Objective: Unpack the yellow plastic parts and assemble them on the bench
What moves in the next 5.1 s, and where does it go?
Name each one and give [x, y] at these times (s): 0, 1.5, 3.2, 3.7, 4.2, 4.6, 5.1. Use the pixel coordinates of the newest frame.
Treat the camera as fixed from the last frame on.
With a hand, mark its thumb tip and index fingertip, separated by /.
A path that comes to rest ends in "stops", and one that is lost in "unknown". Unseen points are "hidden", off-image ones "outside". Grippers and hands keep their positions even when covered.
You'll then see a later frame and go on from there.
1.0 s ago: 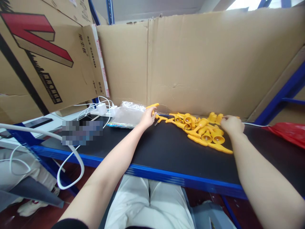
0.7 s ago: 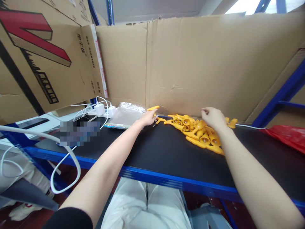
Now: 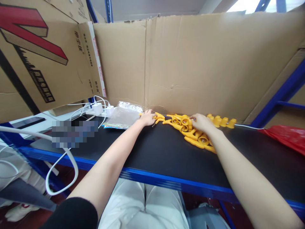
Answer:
left hand: [156, 119]/[157, 116] [168, 125]/[173, 123] [156, 120]/[155, 120] [156, 120]/[156, 121] [157, 118]/[156, 118] [158, 120]/[157, 120] [159, 121]/[159, 120]
right hand: [192, 120]/[189, 119] [184, 116]/[182, 118] unknown

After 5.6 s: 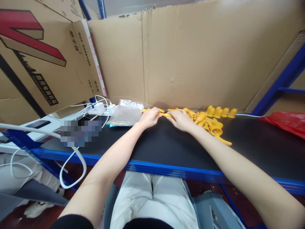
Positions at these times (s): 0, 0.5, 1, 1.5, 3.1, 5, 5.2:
yellow T-handle corkscrew: [163, 114] [164, 114] [164, 115] [163, 115] [158, 107] [156, 112] [156, 112]
left hand: [161, 116]/[160, 116] [160, 115]/[159, 116] [161, 116]/[160, 116] [161, 116]/[160, 116] [159, 113]/[161, 108] [155, 114]/[157, 115] [155, 114]/[157, 116]
right hand: [168, 118]/[167, 115] [168, 118]/[167, 114] [169, 118]/[167, 115] [168, 119]/[167, 115] [174, 116]/[174, 110] [225, 121]/[226, 119] [222, 121]/[223, 120]

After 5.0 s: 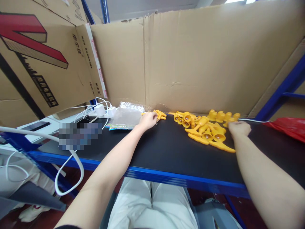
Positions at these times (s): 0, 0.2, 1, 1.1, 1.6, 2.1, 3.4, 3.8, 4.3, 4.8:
left hand: [155, 117]/[158, 119] [155, 117]/[158, 119] [156, 117]/[158, 120] [156, 118]/[158, 120] [157, 118]/[159, 121] [158, 119]/[159, 122] [163, 122]/[164, 117] [163, 123]/[164, 118] [162, 123]/[163, 119] [160, 120]/[160, 117]
right hand: [228, 126]/[229, 124] [225, 126]/[226, 125] [224, 126]/[224, 124] [224, 126]/[223, 125] [198, 113]/[196, 114] [205, 124]/[200, 124] [174, 120]/[174, 119] [173, 122]/[174, 122] [173, 122]/[175, 123] [176, 120]/[177, 117]

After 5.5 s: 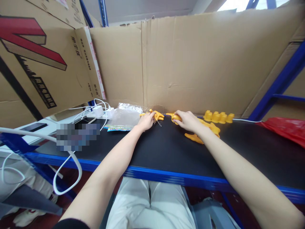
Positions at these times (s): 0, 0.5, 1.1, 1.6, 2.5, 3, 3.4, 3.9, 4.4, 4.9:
yellow plastic cap: [175, 118] [176, 118] [181, 114] [227, 117] [221, 117] stops
left hand: [153, 117]/[156, 113] [154, 120]/[155, 114] [157, 121]/[155, 115] [160, 124]/[160, 120] [159, 125]/[160, 122] [159, 126]/[159, 121] [159, 126]/[159, 121] [159, 126]/[159, 121] [161, 123]/[162, 123] [163, 121]/[166, 120]
right hand: [174, 119]/[175, 117] [173, 120]/[174, 117] [177, 115]/[178, 113] [222, 118]/[226, 117] [220, 127]/[218, 125] [221, 127]/[222, 125] unknown

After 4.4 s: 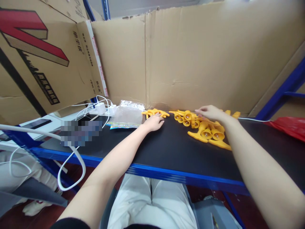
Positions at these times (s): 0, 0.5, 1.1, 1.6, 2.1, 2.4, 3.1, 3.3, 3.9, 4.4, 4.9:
yellow T-handle corkscrew: hidden [163, 114] [168, 113] [166, 109] [167, 115] [168, 115] [168, 115] [167, 115] [167, 116] [162, 115] [154, 109]
left hand: [164, 121]/[164, 121] [166, 119]/[169, 118] [171, 117]/[173, 104] [166, 112]/[170, 105] [164, 118]/[165, 112] [164, 118]/[164, 112] [163, 119]/[164, 112] [163, 119]/[163, 112] [162, 118]/[163, 114] [158, 115]/[160, 112] [155, 112]/[158, 108]
right hand: [196, 110]/[197, 114] [184, 116]/[181, 112] [171, 109]/[171, 105] [172, 117]/[172, 118] [173, 116]/[172, 115] [174, 116]/[174, 115] [175, 117]/[174, 114] [173, 118]/[173, 116] [171, 118]/[173, 116] [175, 117]/[175, 113] [176, 116]/[178, 116]

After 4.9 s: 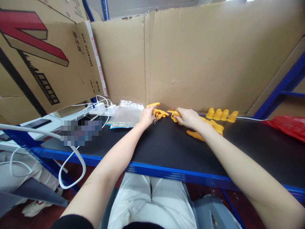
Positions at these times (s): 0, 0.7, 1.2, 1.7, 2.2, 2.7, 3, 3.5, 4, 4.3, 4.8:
yellow T-handle corkscrew: hidden hidden [176, 114] [176, 114] [176, 114] [176, 114] [176, 114] [169, 105] [168, 112] stops
yellow plastic cap: [177, 114] [176, 115] [205, 115] [224, 115] stops
left hand: [154, 111]/[157, 107] [158, 117]/[160, 112] [163, 123]/[160, 115] [163, 121]/[161, 116] [162, 117]/[161, 114] [160, 117]/[163, 115] [160, 117]/[163, 116] [164, 114]/[167, 104] [160, 114]/[160, 111] stops

